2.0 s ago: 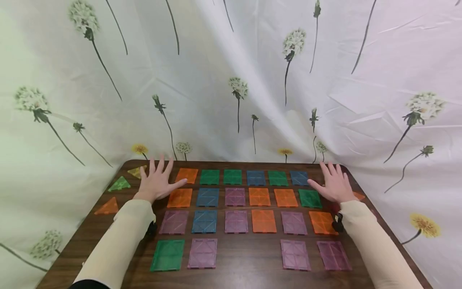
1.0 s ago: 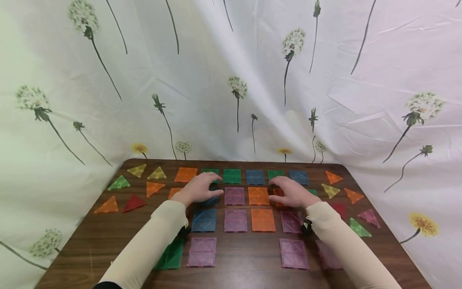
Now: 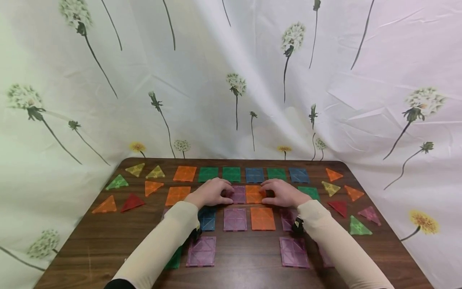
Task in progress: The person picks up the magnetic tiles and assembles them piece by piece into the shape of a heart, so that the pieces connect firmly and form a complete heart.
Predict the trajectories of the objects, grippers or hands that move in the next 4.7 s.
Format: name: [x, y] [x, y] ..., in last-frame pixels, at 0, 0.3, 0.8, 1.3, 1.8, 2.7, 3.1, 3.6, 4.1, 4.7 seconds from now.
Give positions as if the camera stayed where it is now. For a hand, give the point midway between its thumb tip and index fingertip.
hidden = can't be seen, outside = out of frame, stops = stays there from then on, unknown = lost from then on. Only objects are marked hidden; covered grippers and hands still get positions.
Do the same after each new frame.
left hand: [225, 197] [225, 197] [224, 207] [224, 218] [224, 219] [229, 217] [229, 217] [227, 184] [223, 173] [227, 172]
right hand: [251, 195] [251, 196] [252, 207] [253, 219] [249, 214] [248, 214] [248, 216] [249, 183] [247, 171] [243, 172]

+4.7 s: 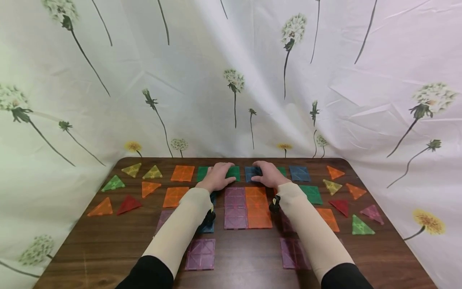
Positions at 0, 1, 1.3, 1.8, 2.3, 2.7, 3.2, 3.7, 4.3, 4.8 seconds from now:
green square tile: [232, 173] [231, 172] [231, 171] [231, 176] [231, 180] [231, 181] [231, 182] [232, 183] [234, 182] [237, 181]
left hand: [226, 171] [226, 168] [225, 166] [227, 171] [227, 175] [227, 177] [227, 178] [228, 177] [230, 177] [233, 177]

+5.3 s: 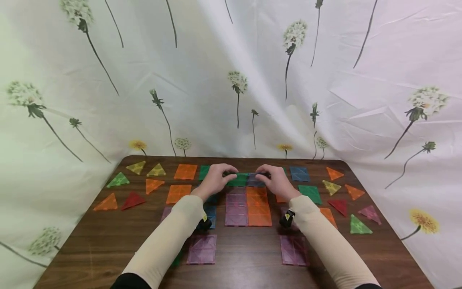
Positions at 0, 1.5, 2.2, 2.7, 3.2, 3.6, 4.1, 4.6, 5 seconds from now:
green square tile: [206, 172] [210, 171] [210, 169] [210, 167] [213, 163] [215, 168] [216, 176] [222, 184] [225, 187]
left hand: [229, 174] [206, 170] [205, 168] [203, 163] [207, 160] [210, 163] [210, 173] [217, 182] [222, 184]

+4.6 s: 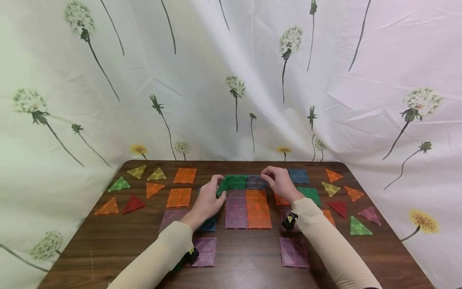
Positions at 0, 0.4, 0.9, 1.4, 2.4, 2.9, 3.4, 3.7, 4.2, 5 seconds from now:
green square tile: hidden hidden hidden hidden hidden [274, 176] [275, 176] [276, 174] [277, 175] [284, 174]
left hand: [216, 185] [221, 187] [223, 192] [223, 191] [219, 180] [203, 178] [178, 173] [181, 173] [181, 174] [177, 171]
right hand: [252, 176] [252, 176] [252, 176] [252, 176] [256, 174] [267, 176] [266, 175] [266, 173] [269, 169] [277, 170]

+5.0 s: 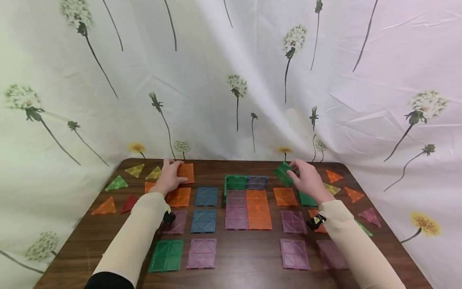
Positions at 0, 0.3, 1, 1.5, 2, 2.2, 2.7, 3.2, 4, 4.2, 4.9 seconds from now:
green square tile: [285, 174] [287, 181] [274, 192] [268, 193] stops
orange square tile: [186, 173] [186, 175] [198, 183] [211, 197] [216, 201] [216, 204] [222, 212] stops
left hand: [176, 170] [177, 171] [194, 177] [208, 194] [213, 198] [212, 202] [219, 212] [221, 208] [208, 198] [200, 195] [198, 194]
right hand: [278, 170] [279, 177] [265, 187] [259, 186] [257, 184] [257, 184] [257, 184] [256, 184] [289, 174] stops

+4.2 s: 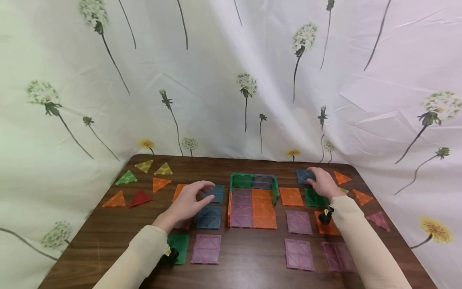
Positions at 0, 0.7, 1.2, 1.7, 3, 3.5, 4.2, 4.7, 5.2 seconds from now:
blue square tile: [305, 177] [305, 176] [305, 174] [306, 175] [299, 200] [282, 215] [280, 211] stops
blue square tile: [213, 193] [212, 193] [212, 190] [207, 184] [202, 185] [204, 186] [206, 183] [232, 193] [248, 217]
left hand: [206, 192] [204, 190] [204, 188] [199, 181] [197, 178] [199, 179] [200, 176] [225, 186] [240, 213]
right hand: [297, 174] [296, 174] [297, 173] [301, 171] [292, 197] [276, 213] [266, 208] [266, 207] [274, 204]

